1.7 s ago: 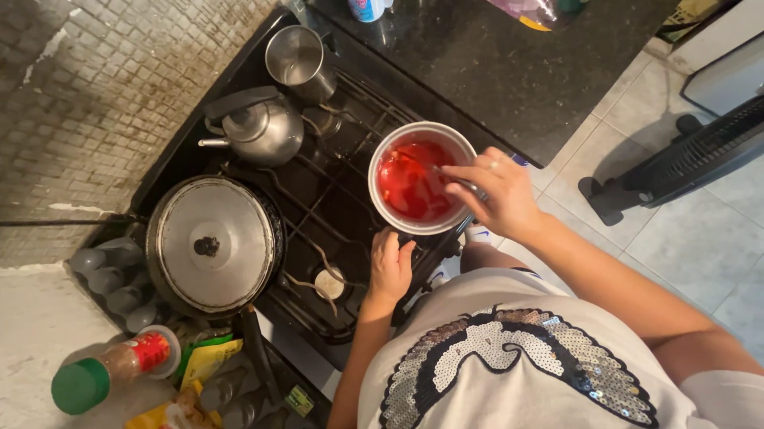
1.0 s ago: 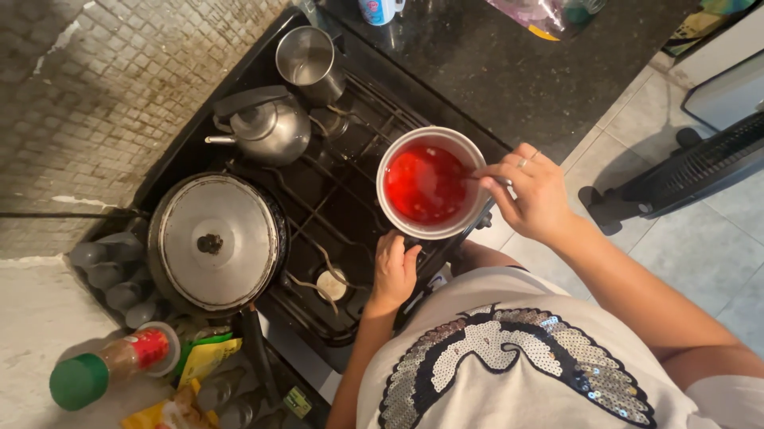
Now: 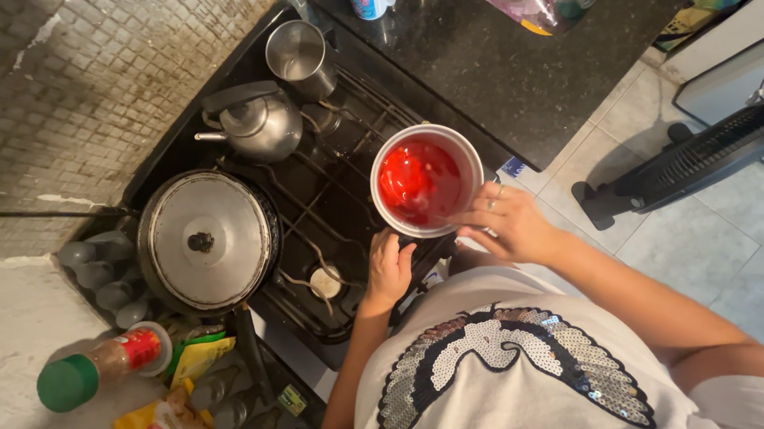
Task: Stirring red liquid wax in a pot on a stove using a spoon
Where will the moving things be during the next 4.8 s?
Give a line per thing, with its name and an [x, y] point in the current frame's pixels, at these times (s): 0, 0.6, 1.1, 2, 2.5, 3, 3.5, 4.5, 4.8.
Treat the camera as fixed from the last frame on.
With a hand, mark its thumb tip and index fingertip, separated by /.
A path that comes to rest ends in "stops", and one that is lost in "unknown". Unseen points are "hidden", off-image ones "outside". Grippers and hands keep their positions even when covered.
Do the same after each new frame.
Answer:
metal spoon: [448, 219] [447, 218] [453, 201] [449, 214] [432, 189] [430, 182] [437, 200] [446, 209] [442, 219]
right hand: [457, 231]/[452, 223] [464, 234]/[460, 226] [469, 217]/[464, 206] [465, 219]/[462, 216] [443, 198]/[441, 191] [444, 191]/[440, 181] [455, 214]/[454, 198] [465, 211]/[457, 217] [462, 220]/[455, 232]

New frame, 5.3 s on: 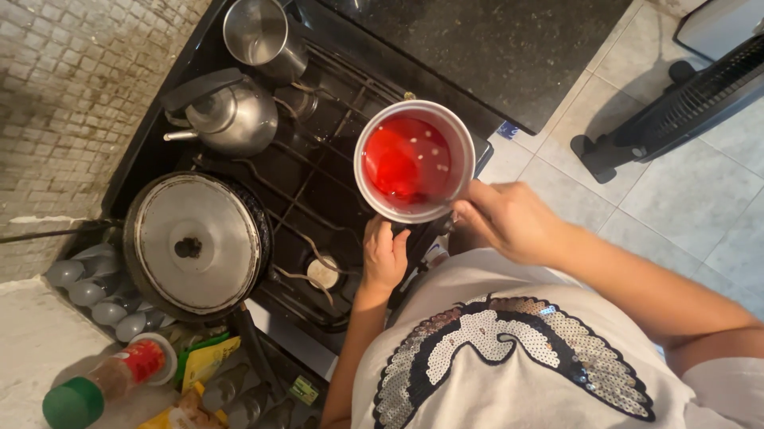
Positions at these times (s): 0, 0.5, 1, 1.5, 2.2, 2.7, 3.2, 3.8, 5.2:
metal spoon: [434, 204] [429, 203] [414, 156] [429, 158] [429, 144] [413, 172] [422, 136] [406, 130] [408, 154]
small white saucepan with black handle: [414, 162] [413, 159] [410, 160] [408, 158] [397, 149] stops
right hand: [455, 206]/[461, 208] [440, 210]/[438, 200] [422, 179]/[420, 165] [440, 167]/[439, 154] [428, 150]/[436, 137] [416, 186]/[417, 179] [429, 142]/[429, 136] [414, 135]/[413, 130] [416, 159]/[413, 154]

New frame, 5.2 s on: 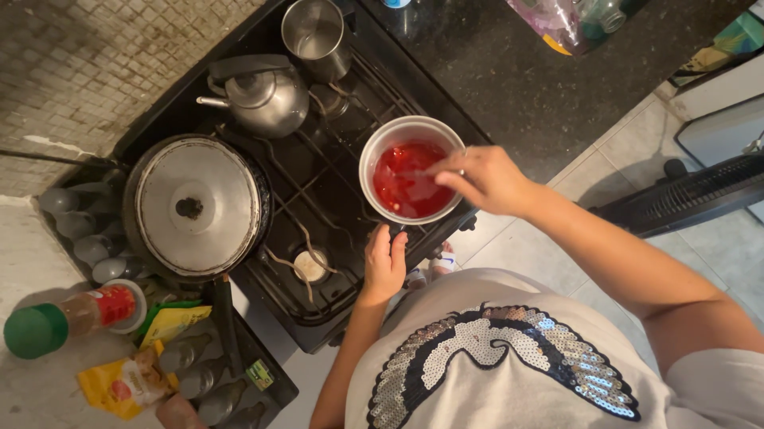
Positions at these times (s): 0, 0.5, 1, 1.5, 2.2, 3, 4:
metal spoon: [430, 173] [438, 146] [438, 186] [443, 185] [435, 198] [438, 205] [442, 158]
right hand: [435, 179]/[434, 174] [448, 150]/[451, 146] [448, 179]/[452, 177] [453, 193]/[456, 192] [441, 203]/[440, 198] [447, 207]/[450, 204] [450, 162]/[451, 157]

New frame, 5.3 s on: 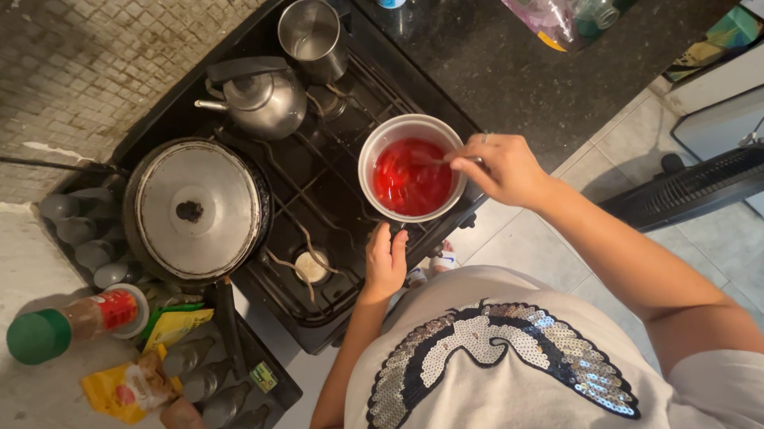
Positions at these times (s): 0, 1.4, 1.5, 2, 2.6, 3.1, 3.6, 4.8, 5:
metal spoon: [442, 161] [440, 155] [438, 168] [442, 159] [437, 180] [432, 200] [444, 172] [448, 157] [437, 176]
right hand: [452, 163]/[450, 160] [453, 163]/[450, 159] [447, 176]/[444, 171] [454, 166]/[452, 160] [451, 186]/[453, 182] [444, 203]/[441, 199] [451, 182]/[450, 177] [461, 163]/[460, 159] [441, 184]/[439, 176]

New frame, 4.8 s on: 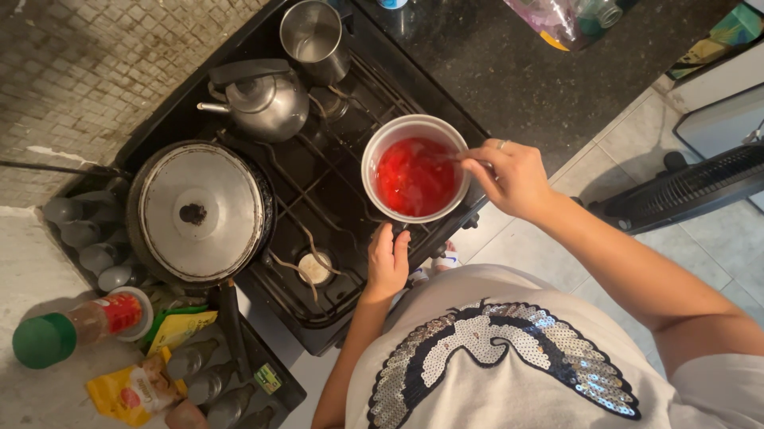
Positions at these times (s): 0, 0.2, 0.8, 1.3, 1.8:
metal spoon: [451, 158] [440, 178] [451, 173] [453, 160] [444, 188]
right hand: [464, 165]/[463, 161] [444, 185]/[442, 178] [458, 184]/[455, 177] [463, 169]/[461, 164] [454, 192]/[452, 188]

